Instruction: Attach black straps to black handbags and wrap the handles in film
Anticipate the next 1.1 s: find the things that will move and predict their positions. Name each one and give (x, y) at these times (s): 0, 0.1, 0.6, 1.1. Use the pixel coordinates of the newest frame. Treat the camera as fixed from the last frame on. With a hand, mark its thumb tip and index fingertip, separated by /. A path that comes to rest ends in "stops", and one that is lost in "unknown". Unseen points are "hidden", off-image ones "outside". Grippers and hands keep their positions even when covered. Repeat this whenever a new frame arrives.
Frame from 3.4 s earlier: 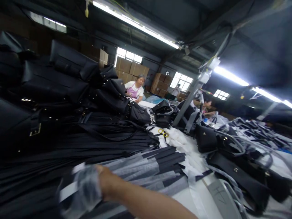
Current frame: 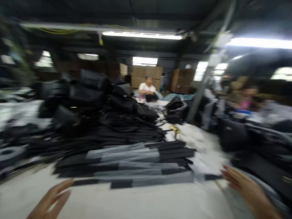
left hand: (68, 190)/(72, 182) (13, 214)/(20, 206) outside outside

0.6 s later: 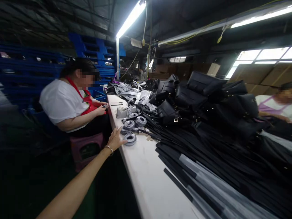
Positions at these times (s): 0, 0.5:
left hand: (125, 140)/(122, 128) (126, 139)/(130, 126)

